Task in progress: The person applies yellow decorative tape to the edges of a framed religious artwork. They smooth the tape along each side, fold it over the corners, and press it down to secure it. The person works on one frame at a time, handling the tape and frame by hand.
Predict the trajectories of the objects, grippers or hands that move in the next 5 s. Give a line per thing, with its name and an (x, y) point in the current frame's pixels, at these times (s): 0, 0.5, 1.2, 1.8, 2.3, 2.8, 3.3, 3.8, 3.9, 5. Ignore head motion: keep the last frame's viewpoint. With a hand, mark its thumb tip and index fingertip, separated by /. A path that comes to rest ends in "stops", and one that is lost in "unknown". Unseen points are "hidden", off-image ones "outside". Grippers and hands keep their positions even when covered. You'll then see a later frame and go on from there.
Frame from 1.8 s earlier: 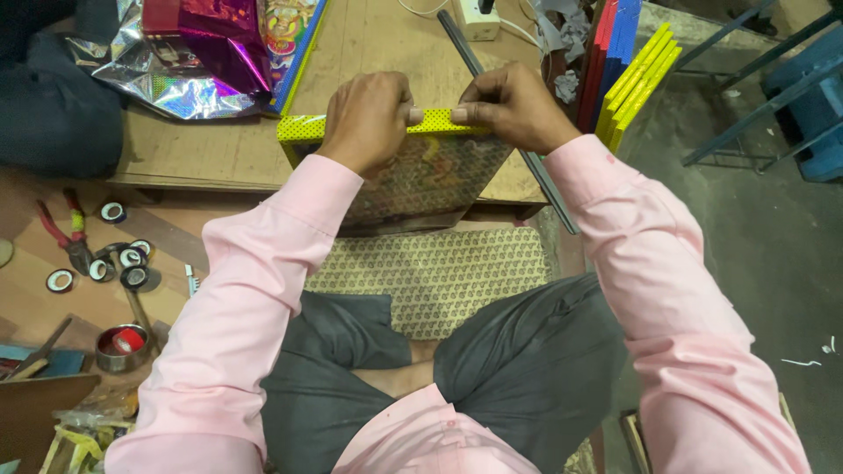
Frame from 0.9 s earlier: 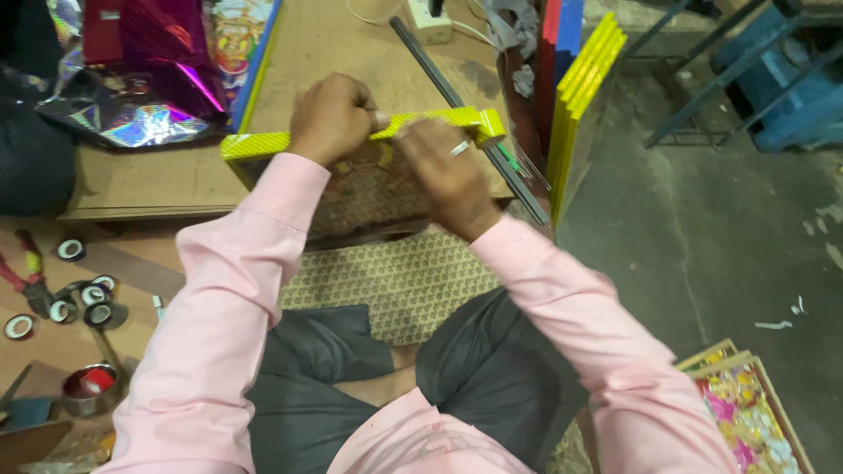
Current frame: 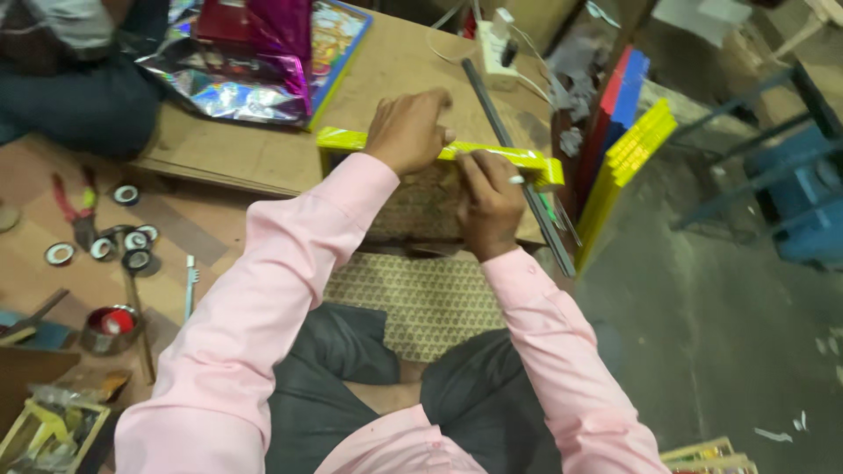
framed religious picture with yellow taped edges: (428, 195) (412, 192) (433, 194) (412, 201) (424, 191) (382, 199) (403, 196) (428, 206) (422, 207) (431, 223)
roll of yellow dotted tape: (552, 172) (546, 172) (547, 177) (553, 188) (547, 180) (508, 197) (531, 193) (559, 198) (558, 199) (559, 225)
left hand: (449, 134)/(438, 120) (339, 134)/(336, 137) (344, 131)/(340, 141) (340, 141)/(336, 147) (315, 134)/(310, 134) (281, 165)/(282, 165) (290, 152)/(289, 155) (329, 158)/(328, 166) (329, 158)/(328, 166) (334, 192)/(333, 198)
right hand: (464, 174)/(460, 154) (458, 168)/(459, 150) (378, 177)/(370, 150) (426, 175)/(417, 160) (561, 181)/(563, 173) (559, 216)/(563, 213) (567, 204)/(567, 204) (548, 210)/(545, 206) (543, 207)/(546, 199) (542, 265)/(546, 230)

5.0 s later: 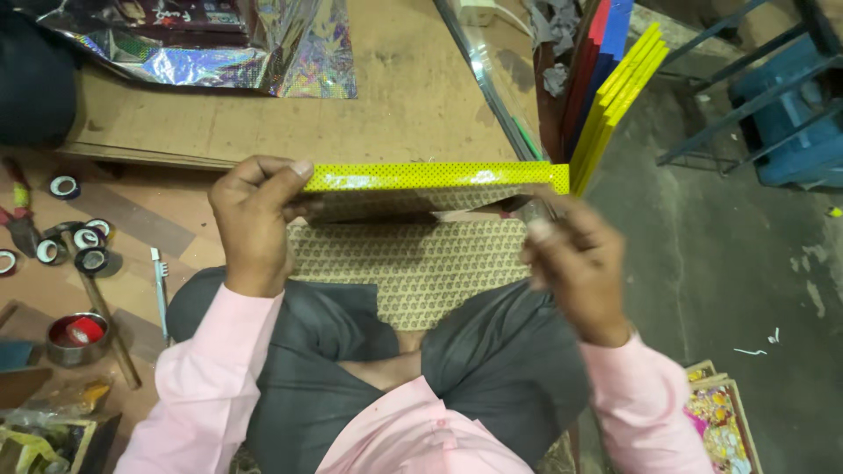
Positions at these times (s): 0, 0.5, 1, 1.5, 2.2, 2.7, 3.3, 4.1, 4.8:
framed religious picture with yellow taped edges: (415, 191) (409, 210) (409, 213) (409, 216) (412, 224) (411, 234) (408, 172) (390, 160) (378, 167)
roll of yellow dotted tape: (558, 180) (554, 208) (553, 213) (553, 215) (550, 226) (552, 240) (556, 163) (550, 143) (547, 144)
thin clear glass strip: (498, 125) (411, 157) (408, 155) (432, 193) (426, 190) (431, 232) hidden hidden hidden
left hand: (300, 165)/(299, 172) (304, 195)/(303, 201) (302, 200)/(301, 206) (301, 205)/(300, 210) (307, 213)/(305, 218) (307, 222)/(306, 222) (288, 141)/(287, 145) (308, 105)/(307, 116) (310, 100)/(307, 111)
right hand: (542, 227)/(545, 187) (485, 263)/(473, 228) (484, 258)/(472, 226) (472, 254)/(459, 219) (431, 273)/(436, 223) (444, 257)/(453, 194) (514, 174)/(518, 165) (387, 111)/(404, 121) (389, 120)/(385, 105)

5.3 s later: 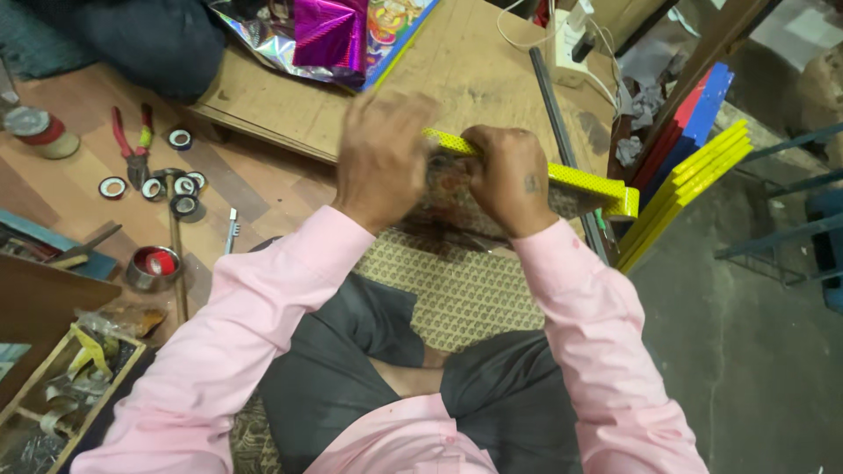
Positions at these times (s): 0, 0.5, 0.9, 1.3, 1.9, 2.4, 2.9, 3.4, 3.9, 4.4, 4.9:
framed religious picture with yellow taped edges: (461, 191) (501, 190) (504, 190) (496, 189) (483, 189) (491, 185) (497, 186) (499, 188) (493, 183) (486, 187) (485, 191)
left hand: (419, 140)/(425, 101) (493, 183)/(523, 159) (525, 178)/(540, 157) (498, 160)/(500, 134) (456, 150)/(449, 128) (477, 160)/(476, 106) (502, 152)/(514, 131) (501, 158)/(527, 135) (500, 152)/(523, 120) (515, 134)/(505, 133) (510, 138)/(499, 133)
right hand: (464, 158)/(463, 141) (569, 189)/(580, 172) (564, 183)/(569, 162) (554, 180)/(558, 159) (568, 186)/(577, 164) (581, 179)/(594, 154) (461, 221)/(475, 209) (456, 232)/(475, 206) (482, 193)/(497, 186) (518, 165)/(543, 134) (515, 172)/(529, 152)

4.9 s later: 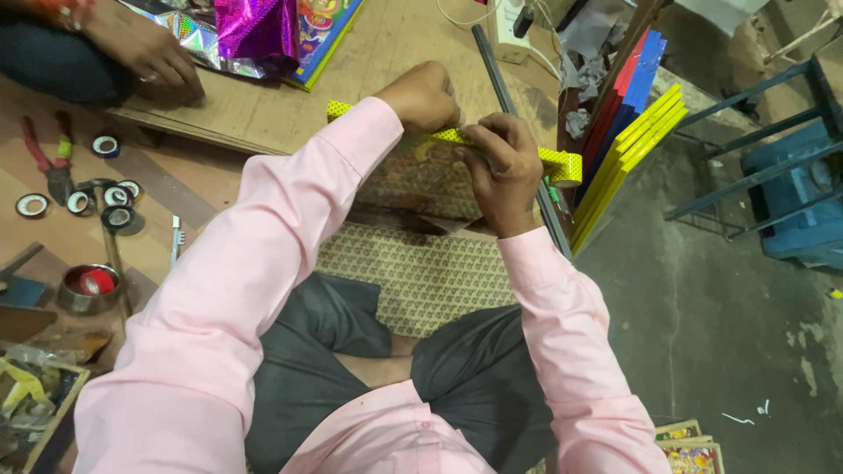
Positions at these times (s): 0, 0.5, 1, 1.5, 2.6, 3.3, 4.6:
framed religious picture with yellow taped edges: (432, 174) (435, 172) (436, 165) (424, 165) (403, 186) (405, 179) (397, 164)
roll of yellow dotted tape: (569, 170) (570, 174) (572, 167) (573, 161) (495, 283) (482, 276) (472, 259)
left hand: (453, 118)/(441, 114) (451, 156)/(458, 130) (389, 131)/(380, 108) (344, 161)/(322, 147) (313, 164)/(309, 174) (301, 194)/(296, 190) (465, 278)/(468, 266)
right hand: (457, 151)/(467, 129) (460, 154)/(472, 133) (521, 161)/(526, 138) (473, 151)/(482, 124) (499, 230)/(488, 230) (498, 232)/(489, 232) (484, 225)/(473, 225)

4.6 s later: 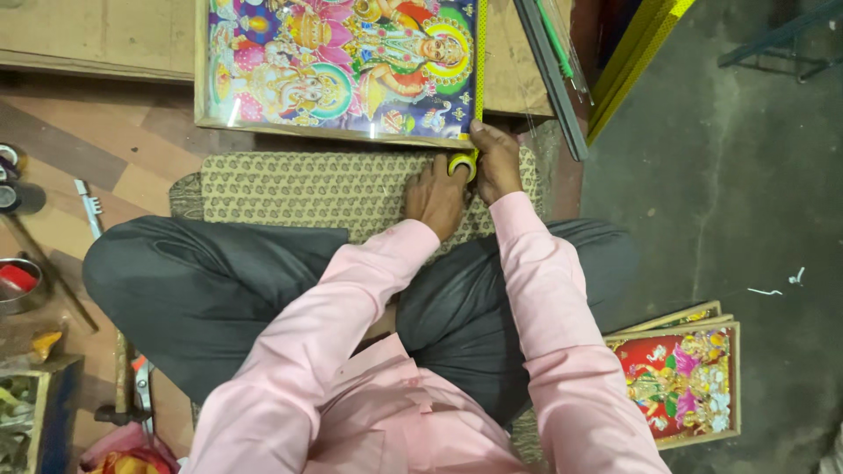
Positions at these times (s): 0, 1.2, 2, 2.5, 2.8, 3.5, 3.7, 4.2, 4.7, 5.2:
framed religious picture with yellow taped edges: (342, 46) (342, 67) (351, 71) (351, 72) (349, 73) (349, 67) (347, 66) (349, 52) (347, 50) (348, 35)
roll of yellow dotted tape: (462, 166) (178, 145) (192, 147) (191, 145) (188, 145) (197, 147) (200, 145) (208, 143) (212, 144) (205, 151)
left hand: (456, 190)/(459, 175) (216, 148)/(201, 125) (209, 130)/(201, 118) (206, 126)/(201, 117) (206, 128)/(201, 119) (215, 125)/(209, 125) (222, 126)/(216, 124) (221, 121)/(224, 122) (223, 126)/(226, 123) (222, 128)/(226, 127)
right hand: (474, 117)/(461, 118) (488, 151)/(493, 126) (487, 144)/(494, 135) (486, 144)/(493, 136) (486, 145)/(492, 138) (490, 129)/(498, 115) (440, 148)/(480, 112) (243, 172)/(229, 111) (402, 169)/(435, 116) (375, 118)/(367, 109)

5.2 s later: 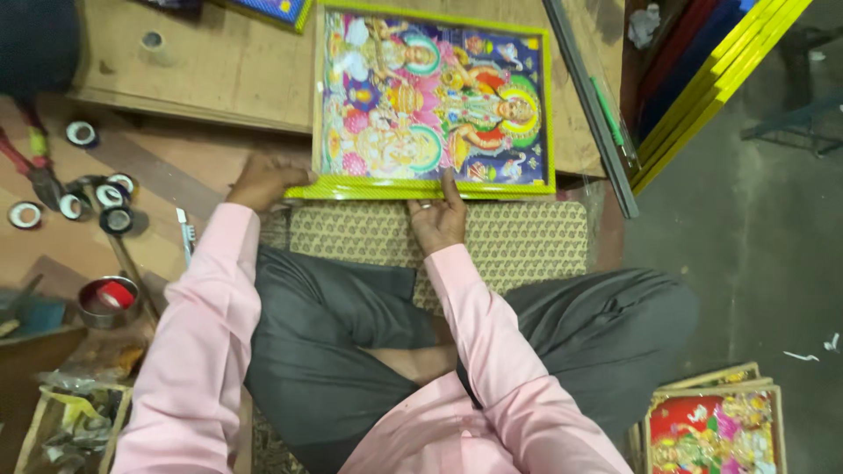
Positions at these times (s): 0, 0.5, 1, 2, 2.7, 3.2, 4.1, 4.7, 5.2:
framed religious picture with yellow taped edges: (432, 103) (470, 131) (546, 28) (425, 164) (444, 165) (444, 165) (438, 166) (430, 165) (425, 164)
roll of yellow dotted tape: (295, 192) (350, 243) (541, 298) hidden (624, 163) stops
left hand: (313, 173)/(314, 173) (364, 218)/(366, 217) (423, 99)/(352, 63) (454, 187)/(450, 163) (449, 135)/(435, 133) (447, 126)/(431, 122) (286, 111)/(281, 121) (281, 106)/(276, 113) (272, 105)/(276, 108)
right hand: (448, 173)/(437, 164) (472, 181)/(484, 160) (591, 177)/(590, 148) (477, 158)/(459, 131) (476, 140)/(484, 132) (479, 123)/(487, 125) (457, 165)/(454, 143) (450, 158)/(452, 141) (445, 157)/(452, 138)

